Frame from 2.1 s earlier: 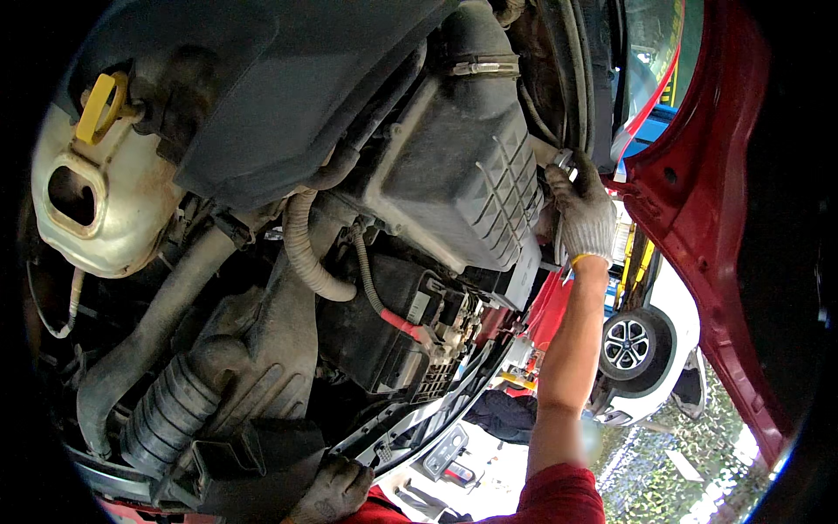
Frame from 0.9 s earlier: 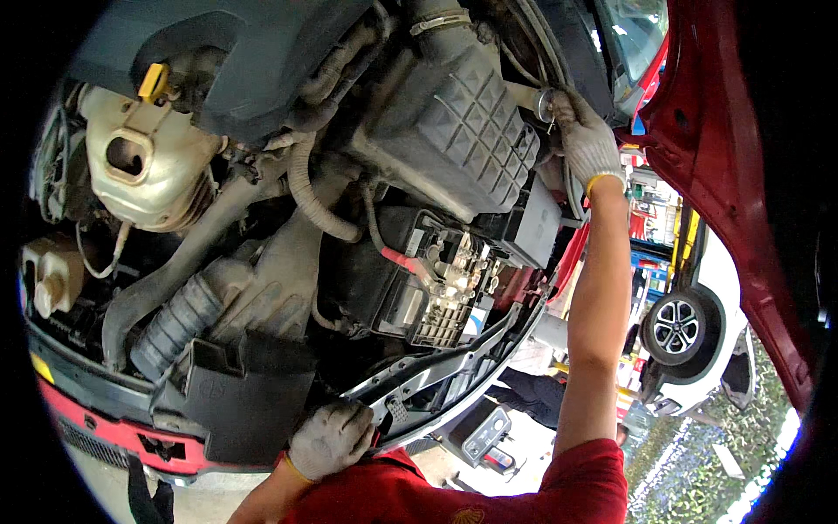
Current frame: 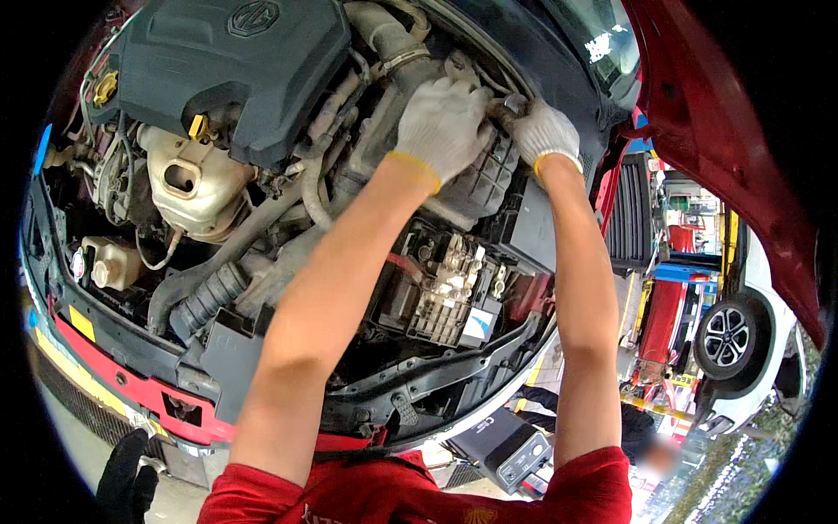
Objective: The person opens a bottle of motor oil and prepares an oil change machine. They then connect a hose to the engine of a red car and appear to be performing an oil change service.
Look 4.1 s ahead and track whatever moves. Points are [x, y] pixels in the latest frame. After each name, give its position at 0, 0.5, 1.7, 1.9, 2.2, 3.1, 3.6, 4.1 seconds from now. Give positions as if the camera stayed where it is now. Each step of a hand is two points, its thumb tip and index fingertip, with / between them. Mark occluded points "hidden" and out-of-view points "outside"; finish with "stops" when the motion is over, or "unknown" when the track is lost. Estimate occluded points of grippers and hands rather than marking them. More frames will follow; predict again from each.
round silver reservoir adapter cap: [516, 105] [532, 110] [535, 106] [541, 114] hidden hidden hidden hidden
left hand: [490, 123]/[471, 104] [484, 102]/[487, 95] [496, 109]/[503, 98] [500, 111]/[506, 99] [499, 110]/[505, 98] [508, 108]/[520, 97] [512, 103]/[524, 93] [504, 113]/[514, 100]
right hand: [498, 106]/[532, 114] [507, 116]/[546, 115] [504, 105]/[530, 93] [507, 104]/[535, 100] [508, 93]/[543, 102] [512, 99]/[546, 107] [519, 90]/[538, 102] [527, 100]/[532, 108]

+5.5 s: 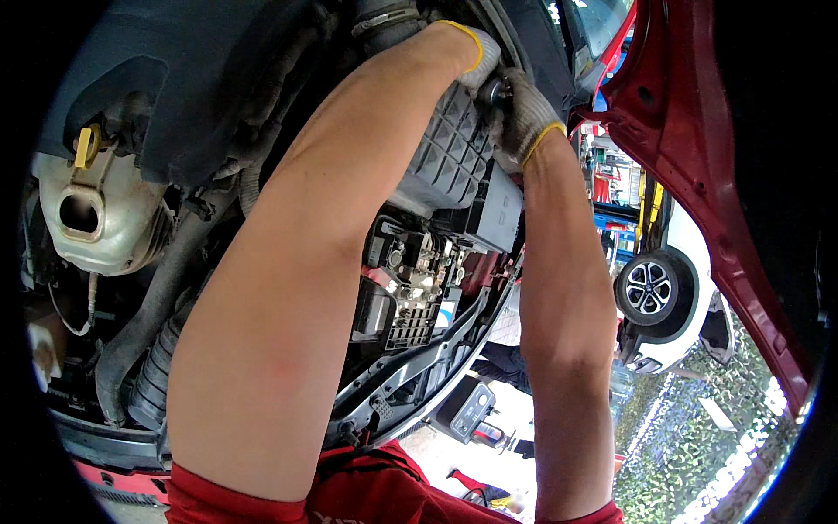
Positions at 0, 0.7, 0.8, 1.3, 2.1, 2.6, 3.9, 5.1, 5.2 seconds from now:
round silver reservoir adapter cap: [499, 90] [494, 90] [496, 89] [488, 84] [434, 27] hidden hidden hidden hidden
black hose with valve nozzle and metal clamp: hidden hidden hidden hidden hidden [431, 429] [406, 418] stops
left hand: [465, 84]/[471, 69] [463, 79]/[468, 69] [461, 79]/[466, 68] [446, 60]/[452, 61] [422, 22]/outside [504, 271]/[505, 204] [396, 399]/[385, 404] [399, 402]/[395, 409] [399, 399]/[394, 407]
right hand: [506, 65]/[493, 79] [507, 69]/[490, 79] [517, 78]/[497, 87] [478, 80]/[500, 86] [484, 401]/[484, 393] [376, 453]/[368, 455] [354, 484]/[343, 482] [360, 468]/[350, 467] [360, 468]/[349, 466]

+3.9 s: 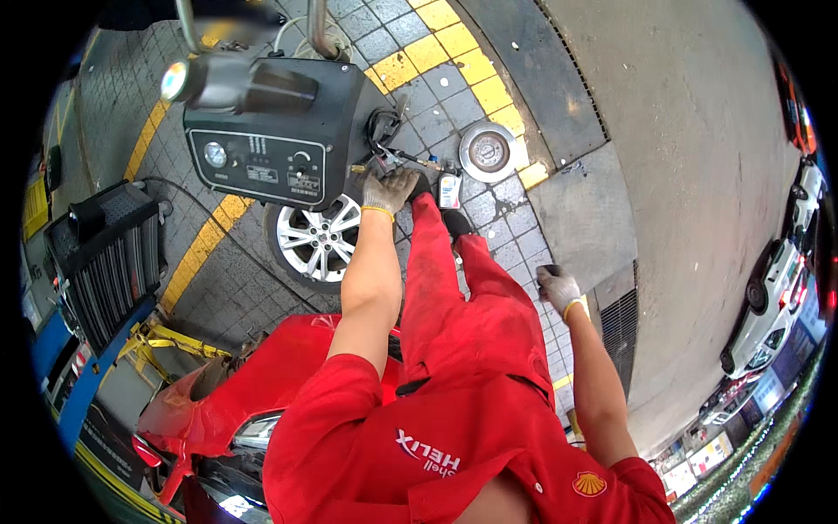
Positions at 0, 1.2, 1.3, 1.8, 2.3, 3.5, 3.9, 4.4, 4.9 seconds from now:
black hose with valve nozzle and metal clamp: [393, 157] [394, 170] [389, 170] [400, 190] [420, 177] [408, 154] [432, 150] [428, 204] [378, 301]
left hand: [372, 169]/[393, 165] [374, 159]/[391, 163] [370, 160]/[388, 164] [386, 181]/[400, 186] [412, 173]/[419, 181] [396, 150]/[403, 157] [427, 145]/[434, 152] [415, 201]/[424, 214] [360, 284]/[387, 302]
right hand: [539, 269]/[538, 272] [509, 258]/[510, 262] [509, 257]/[510, 262] [498, 263]/[500, 271] [491, 270]/[489, 276] [482, 236]/[479, 240] [480, 242]/[477, 247] [482, 179]/[484, 175] [362, 138]/[363, 151]

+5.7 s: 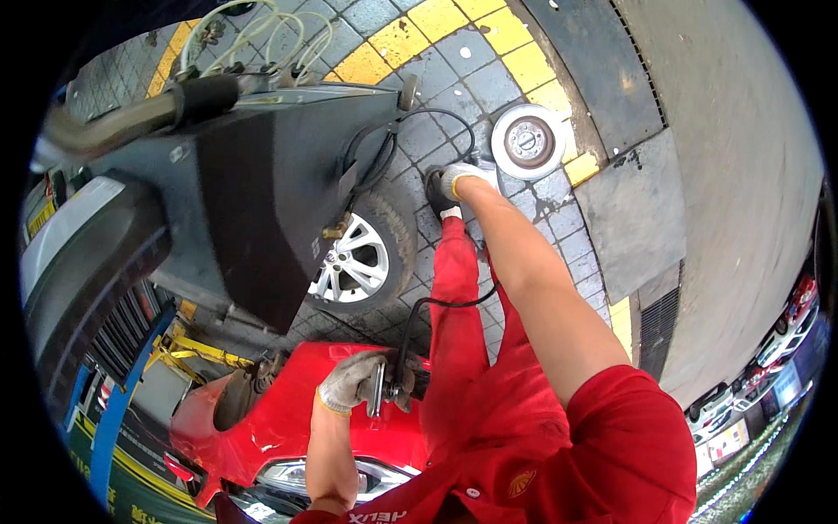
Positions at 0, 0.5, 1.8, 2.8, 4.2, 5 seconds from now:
black hose with valve nozzle and metal clamp: [385, 388] [372, 362] [380, 420] [429, 481] outside outside
left hand: [369, 359]/[410, 365] [365, 340]/[398, 344] [360, 391]/[403, 394] [416, 502]/[458, 468] outside outside
right hand: [446, 183]/[447, 179] [411, 135]/[405, 108] [444, 106]/[451, 79] [454, 310]/[434, 278] [598, 330]/[586, 331] outside

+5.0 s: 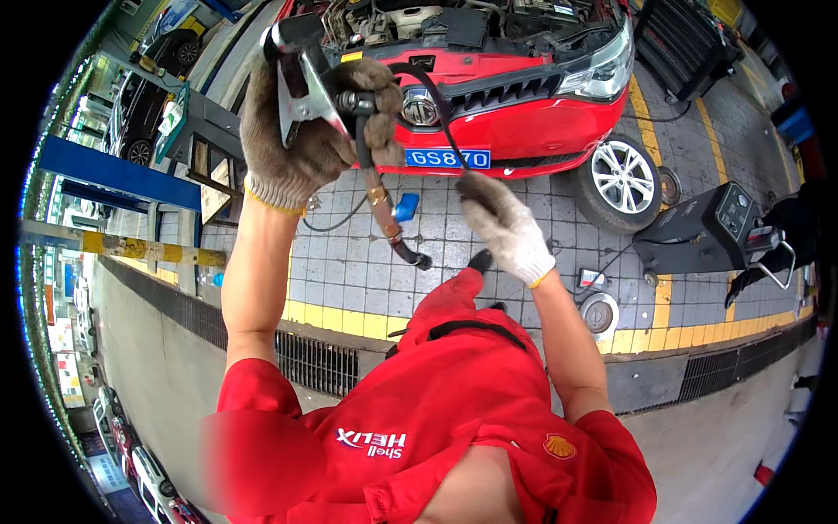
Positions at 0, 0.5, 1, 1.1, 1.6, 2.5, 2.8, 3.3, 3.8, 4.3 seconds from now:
black hose with valve nozzle and metal clamp: [351, 111] [399, 30] [510, 39] [531, 41] outside outside outside outside outside outside
left hand: [244, 63]/[376, 65] [317, 13]/outside [516, 74]/[480, 26] [530, 95]/[481, 36] outside unknown
right hand: [466, 212]/[469, 180] [588, 211]/[575, 144] [632, 81]/[619, 46] [624, 46]/[610, 24] unknown

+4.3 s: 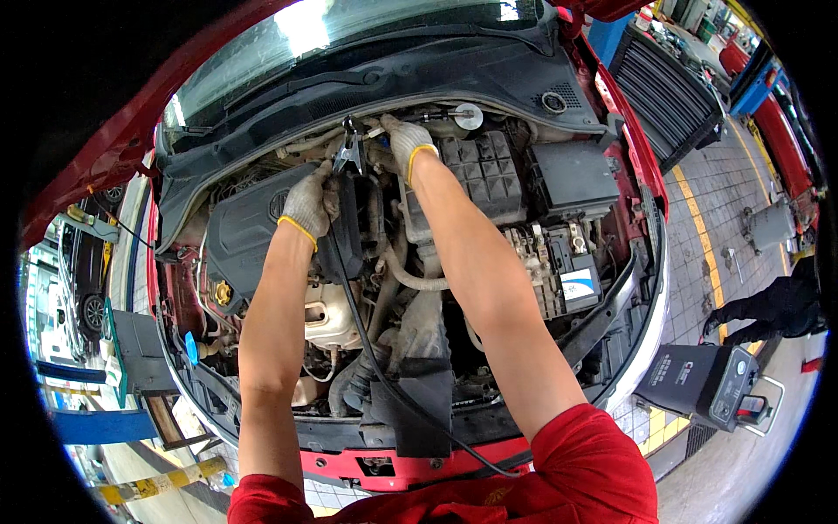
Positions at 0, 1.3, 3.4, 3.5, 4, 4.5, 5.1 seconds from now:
black hose with valve nozzle and metal clamp: [352, 140] [374, 133] [364, 129] [367, 128] [352, 121] stops
left hand: [329, 160]/[330, 174] [361, 120]/[369, 134] [358, 128]/[363, 131] [361, 124]/[366, 131] [343, 108]/[367, 117] [338, 105]/[358, 107] [347, 151]/[367, 158]
right hand: [388, 114]/[385, 124] [445, 99]/[494, 107] [387, 122]/[402, 105] [379, 123]/[406, 119] [356, 115]/[390, 117] [343, 147]/[351, 94] [354, 132]/[348, 94]

